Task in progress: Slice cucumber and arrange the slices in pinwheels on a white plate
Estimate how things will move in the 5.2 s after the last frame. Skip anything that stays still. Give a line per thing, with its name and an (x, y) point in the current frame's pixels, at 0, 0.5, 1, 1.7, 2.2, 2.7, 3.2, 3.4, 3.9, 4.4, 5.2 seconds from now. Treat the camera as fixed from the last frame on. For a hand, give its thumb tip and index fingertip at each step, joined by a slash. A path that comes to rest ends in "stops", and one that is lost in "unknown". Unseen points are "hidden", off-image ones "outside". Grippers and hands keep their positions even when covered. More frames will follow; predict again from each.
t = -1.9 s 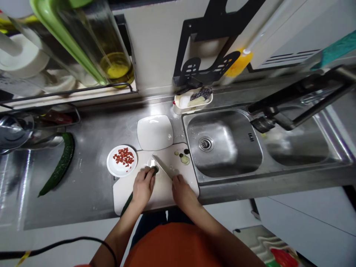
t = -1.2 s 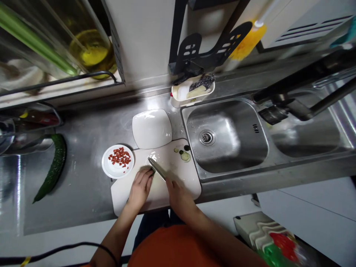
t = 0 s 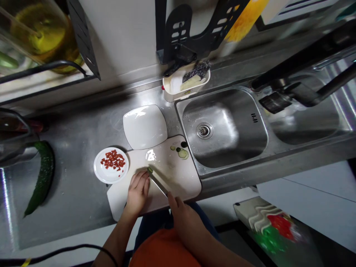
kitchen knife: (160, 185) (160, 185) (159, 183) (157, 179) (156, 177) (160, 177) (161, 186) (161, 186) (160, 186) (159, 182) (160, 176)
right hand: (181, 210)/(168, 193) (180, 208)/(167, 193) (177, 205)/(166, 192) (175, 202)/(164, 189) (171, 196)/(163, 188) (178, 202)/(167, 188) (181, 211)/(169, 196) (180, 210)/(169, 196) (180, 209)/(168, 195) (176, 205)/(166, 194) (175, 197)/(166, 191)

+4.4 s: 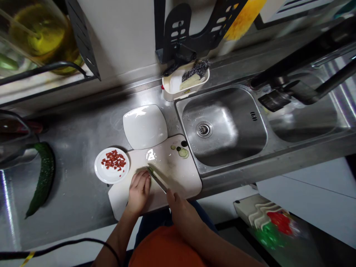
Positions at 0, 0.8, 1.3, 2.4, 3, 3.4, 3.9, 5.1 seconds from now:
right hand: (177, 204)/(167, 193) (176, 196)/(167, 190) (180, 207)/(168, 192) (180, 208)/(169, 196) (178, 206)/(168, 197) (178, 205)/(167, 195) (173, 198)/(165, 190) (181, 210)/(170, 197)

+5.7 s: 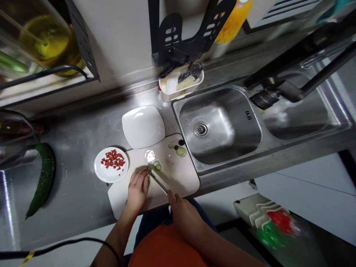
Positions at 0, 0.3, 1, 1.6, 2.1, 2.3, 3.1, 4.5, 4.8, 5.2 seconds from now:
kitchen knife: (160, 183) (159, 182) (158, 178) (155, 175) (163, 172) (162, 175) (160, 183) (157, 177) (155, 175) (159, 173)
right hand: (178, 205)/(168, 197) (177, 203)/(168, 196) (175, 200)/(165, 192) (170, 192)/(163, 189) (178, 195)/(169, 187) (178, 199)/(168, 189) (177, 205)/(168, 197) (173, 198)/(165, 192) (170, 192)/(163, 190) (174, 193)/(165, 188)

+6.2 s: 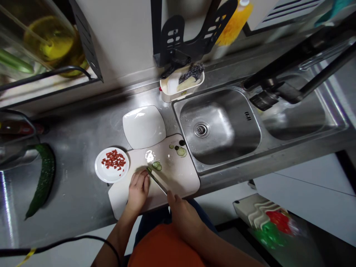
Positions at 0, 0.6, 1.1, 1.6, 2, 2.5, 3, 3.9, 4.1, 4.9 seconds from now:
kitchen knife: (160, 183) (158, 181) (157, 178) (155, 175) (160, 173) (159, 183) (159, 183) (157, 181) (156, 179) (155, 173)
right hand: (178, 205)/(168, 198) (176, 203)/(167, 199) (174, 200)/(164, 192) (169, 192)/(163, 190) (175, 195)/(166, 188) (177, 205)/(168, 199) (178, 205)/(168, 199) (175, 202)/(166, 196) (174, 200)/(165, 195) (169, 192)/(162, 186)

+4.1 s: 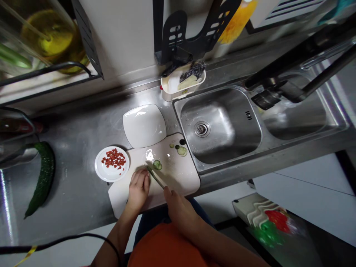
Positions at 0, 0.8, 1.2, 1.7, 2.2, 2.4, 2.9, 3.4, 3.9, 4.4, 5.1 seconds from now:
long cucumber with a cut end: (148, 169) (148, 169) (149, 168) (148, 170) (148, 169) (148, 169) (146, 173) (143, 178) (141, 182) (104, 201) (93, 209)
left hand: (147, 177)/(150, 173) (148, 177)/(150, 171) (147, 177)/(150, 171) (147, 177)/(149, 171) (147, 177)/(149, 172) (147, 177)/(149, 172) (147, 177)/(150, 172) (147, 177)/(150, 171) (142, 190)/(140, 177) (113, 200)/(115, 189) (118, 201)/(116, 191)
right hand: (174, 199)/(165, 195) (170, 191)/(163, 185) (177, 200)/(168, 194) (179, 205)/(169, 199) (177, 203)/(168, 197) (176, 202)/(167, 197) (172, 196)/(164, 191) (168, 191)/(163, 187) (179, 189)/(169, 182) (180, 186)/(171, 179) (182, 187)/(171, 179)

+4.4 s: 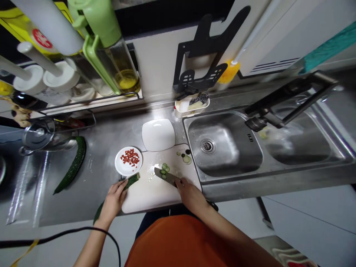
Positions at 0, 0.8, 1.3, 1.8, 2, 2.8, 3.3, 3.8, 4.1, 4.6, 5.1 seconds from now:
kitchen knife: (169, 177) (170, 177) (175, 178) (178, 187) (178, 185) (179, 187) (177, 184) (169, 181) (168, 181) (168, 182) (173, 186)
long cucumber with a cut end: (116, 193) (107, 195) stops
thin cucumber slice: hidden hidden hidden (159, 166) (160, 168) (165, 168) (157, 176) (156, 178) (156, 177) (155, 177) (153, 175)
left hand: (126, 190)/(128, 181) (130, 190)/(130, 182) (167, 189)/(170, 179) (163, 179)/(166, 171) (160, 171)/(162, 165) (163, 171)/(165, 170) (155, 176)/(156, 176) (152, 178)/(155, 178) (152, 178)/(154, 179) (152, 178)/(154, 178) (150, 176)/(152, 177)
right hand: (184, 188)/(176, 181) (185, 189)/(176, 181) (188, 189)/(178, 182) (194, 200)/(183, 190) (196, 201)/(186, 191) (198, 202)/(188, 193) (197, 199)/(188, 193) (189, 200)/(180, 195) (188, 201)/(179, 195) (186, 201)/(177, 197) (195, 206)/(184, 200)

